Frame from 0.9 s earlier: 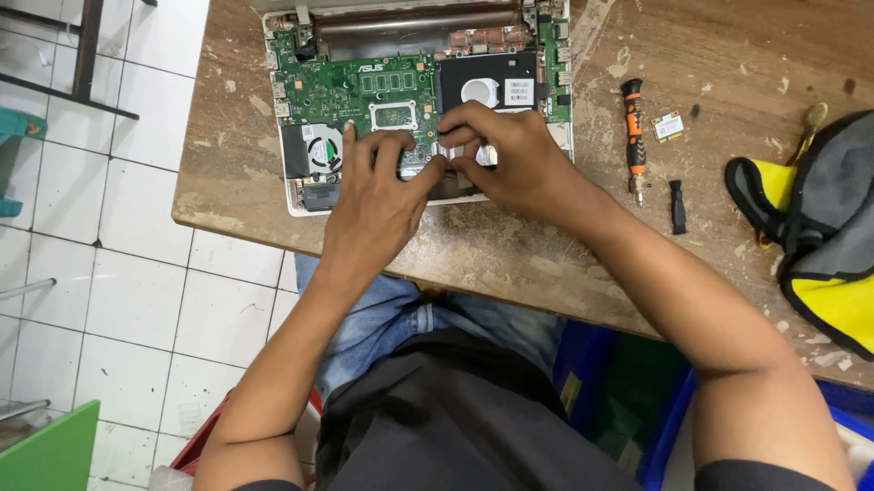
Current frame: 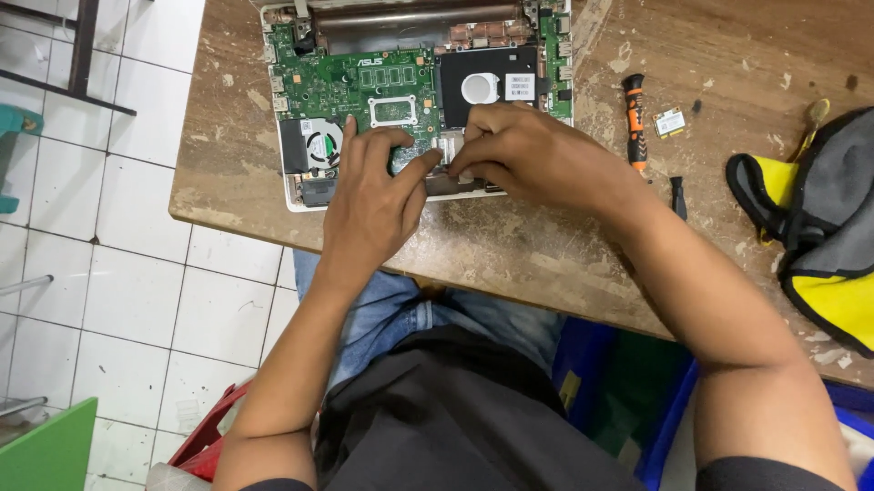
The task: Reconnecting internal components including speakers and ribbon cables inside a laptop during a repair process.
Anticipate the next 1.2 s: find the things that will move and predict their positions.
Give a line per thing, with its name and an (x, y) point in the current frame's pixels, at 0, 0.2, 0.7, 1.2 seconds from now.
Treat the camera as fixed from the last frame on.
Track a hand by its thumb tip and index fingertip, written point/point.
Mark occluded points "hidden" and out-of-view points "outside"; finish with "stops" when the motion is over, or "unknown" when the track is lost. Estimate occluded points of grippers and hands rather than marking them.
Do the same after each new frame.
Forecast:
left hand: (418, 172)/(435, 158) (405, 167)/(430, 153) (380, 163)/(407, 150) (409, 170)/(417, 144)
right hand: (475, 172)/(462, 174) (465, 174)/(458, 169) (468, 179)/(470, 178) (508, 83)/(521, 86)

